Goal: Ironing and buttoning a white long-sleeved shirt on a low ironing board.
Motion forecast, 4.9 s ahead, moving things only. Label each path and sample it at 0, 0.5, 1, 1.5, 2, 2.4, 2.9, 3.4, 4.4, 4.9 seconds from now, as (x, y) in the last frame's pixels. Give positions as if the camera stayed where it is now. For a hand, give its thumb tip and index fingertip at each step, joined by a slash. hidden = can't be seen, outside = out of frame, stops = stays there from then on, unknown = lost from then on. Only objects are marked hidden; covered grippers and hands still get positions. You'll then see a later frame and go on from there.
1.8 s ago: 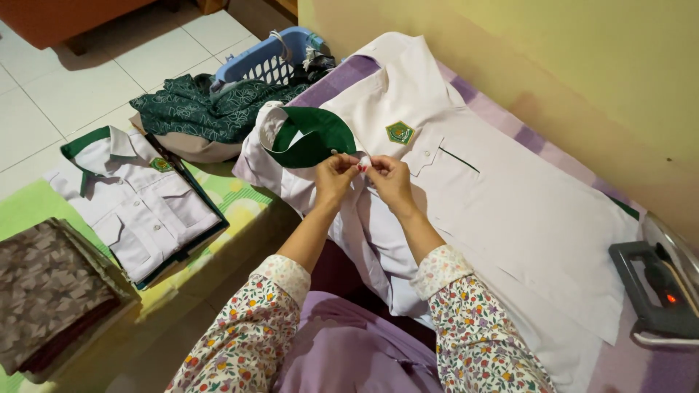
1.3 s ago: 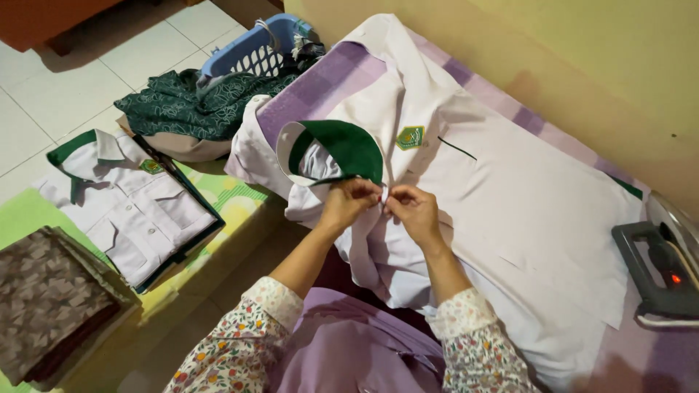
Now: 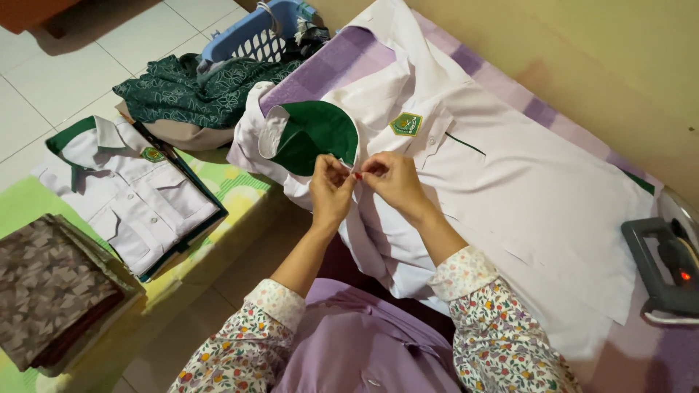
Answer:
white long-sleeved shirt with green collar: (448, 202) (448, 193) (442, 215) (467, 208) (471, 215) (474, 216) (473, 216) (475, 222) (470, 230) (459, 229)
left hand: (354, 174)/(339, 167) (350, 173)/(328, 170) (343, 203)/(339, 203) (338, 231)/(335, 225) (404, 227)/(402, 220) (409, 225)/(405, 221) (406, 227)/(405, 223) (401, 228)/(401, 229) (397, 228)/(391, 220) (372, 265)/(368, 259)
right hand: (363, 174)/(362, 171) (359, 169)/(358, 172) (418, 168)/(414, 167) (411, 180)/(402, 175) (414, 211)/(417, 211) (415, 220)/(417, 216) (412, 226)/(414, 220) (410, 229)/(410, 226) (407, 226)/(407, 232) (446, 255)/(454, 242)

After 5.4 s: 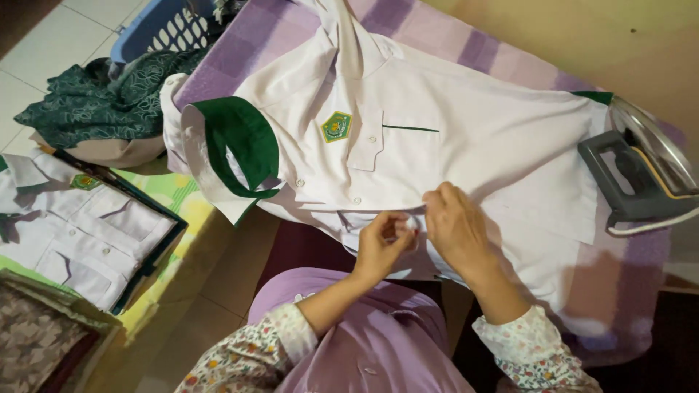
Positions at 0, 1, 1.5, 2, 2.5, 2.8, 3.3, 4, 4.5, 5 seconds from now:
white long-sleeved shirt with green collar: (413, 186) (414, 194) (415, 196) (412, 195) (408, 175) (418, 172) (406, 144) (349, 125) (359, 129) (372, 128)
left hand: (412, 232)/(404, 225) (404, 226)/(405, 226) (399, 229)/(399, 234) (394, 220)/(392, 232) (393, 207)/(387, 208) (299, 190)/(287, 185) (208, 146)/(203, 125) (305, 182)/(290, 174) (358, 224)/(344, 212) (380, 169)/(375, 166)
right hand: (431, 207)/(429, 202) (420, 228)/(418, 218) (409, 225)/(415, 220) (404, 224)/(407, 221) (408, 207)/(409, 210) (428, 98)/(433, 79) (423, 21)/(425, 26) (372, 151)/(381, 138) (401, 138)/(403, 136) (395, 146)/(397, 145)

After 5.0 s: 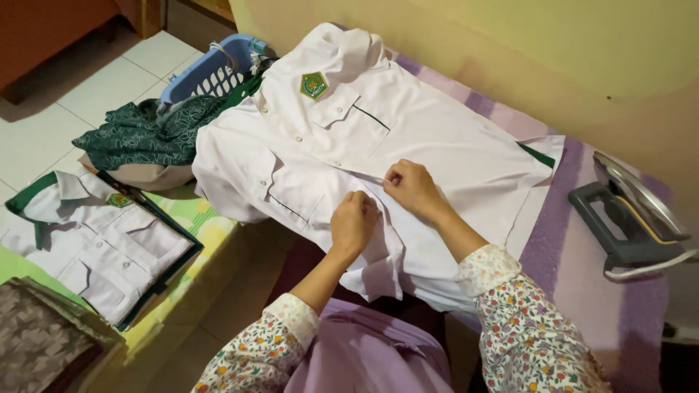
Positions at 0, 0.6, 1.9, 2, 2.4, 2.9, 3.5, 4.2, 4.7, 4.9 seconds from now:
left hand: (374, 205)/(369, 202) (373, 199)/(370, 198) (365, 201)/(358, 201) (368, 202)/(361, 198) (393, 249)/(381, 245) (409, 242)/(415, 237) (412, 239)/(411, 239) (401, 241)/(390, 246) (402, 235)/(393, 229) (392, 235)/(383, 234)
right hand: (386, 184)/(388, 184) (378, 199)/(378, 196) (378, 200)/(376, 203) (377, 199)/(376, 204) (408, 242)/(416, 229) (423, 230)/(426, 227) (418, 239)/(420, 235) (408, 249)/(413, 247) (412, 237)/(413, 241) (420, 225)/(419, 230)

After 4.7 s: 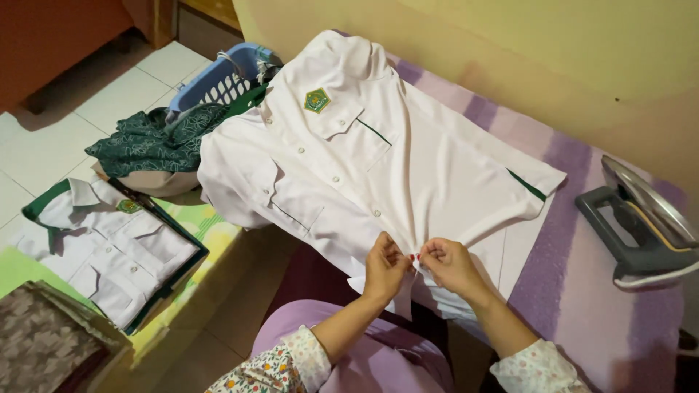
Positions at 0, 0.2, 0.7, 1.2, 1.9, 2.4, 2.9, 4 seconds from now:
white long-sleeved shirt with green collar: (366, 186) (366, 182) (364, 193) (381, 191) (376, 220) (345, 216) (337, 159) (446, 110)
left hand: (411, 253)/(402, 247) (401, 253)/(392, 252) (288, 235)/(295, 232) (298, 242)/(313, 235) (273, 307)/(283, 294) (239, 303)/(248, 294) (226, 181)/(236, 181) (316, 84)/(322, 91)
right hand: (422, 256)/(422, 260) (429, 243)/(429, 248) (491, 178)/(498, 171) (562, 151)/(560, 151) (472, 156)/(479, 159) (471, 133)/(464, 139) (442, 133)/(446, 134) (603, 157)/(599, 150)

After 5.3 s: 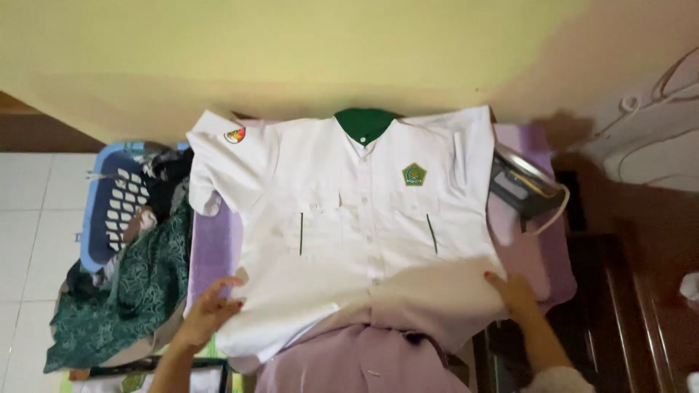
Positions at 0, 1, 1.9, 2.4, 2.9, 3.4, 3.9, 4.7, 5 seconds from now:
white long-sleeved shirt with green collar: (369, 235) (365, 254) (342, 252) (363, 272) (424, 276) (342, 264) (350, 280) (322, 271) (324, 266)
grey electric iron: (524, 183) (524, 183) (550, 178) (536, 317) (548, 279) (526, 299) (434, 317) (410, 214) (389, 208)
left hand: (238, 305)/(240, 283) (255, 350)/(253, 345) (311, 264)/(302, 255) (462, 167)/(469, 132) (553, 192)/(592, 182) (430, 256)/(428, 223) (409, 182)/(406, 157) (360, 170)/(369, 161) (356, 163)/(364, 151)
right hand: (489, 274)/(498, 279) (487, 270)/(497, 278) (523, 192)/(530, 175) (526, 313)/(537, 303) (535, 259)/(557, 263) (524, 298)/(541, 304) (439, 318)/(443, 323) (417, 198)/(415, 210) (392, 192)/(392, 198)

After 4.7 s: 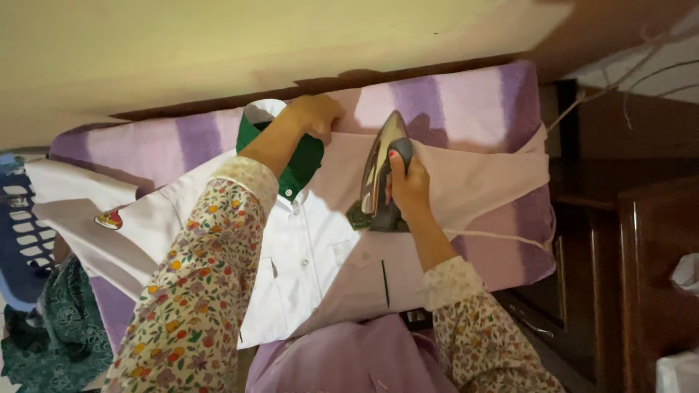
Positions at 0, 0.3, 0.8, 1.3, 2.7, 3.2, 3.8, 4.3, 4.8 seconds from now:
white long-sleeved shirt with green collar: (306, 251) (306, 245) (312, 243) (314, 252) (299, 288) (299, 271) (323, 266) (310, 257) (309, 258)
grey electric iron: (387, 175) (365, 172) (353, 154) (375, 152) (286, 223) (262, 193) (249, 204) (227, 218) (225, 205)
left hand: (327, 139)/(335, 127) (323, 131)/(328, 117) (289, 104)/(297, 95) (308, 217)/(286, 191) (190, 191)/(181, 192) (180, 205)/(171, 196) (139, 250)/(129, 250) (129, 233)/(132, 240) (131, 240)/(132, 243)
right hand: (392, 156)/(392, 169) (364, 153)/(365, 160) (346, 130)/(353, 140) (364, 133)/(383, 140) (263, 219)/(276, 222) (237, 187)/(256, 192) (220, 196)/(240, 191) (193, 223)/(216, 207) (191, 206)/(217, 187)

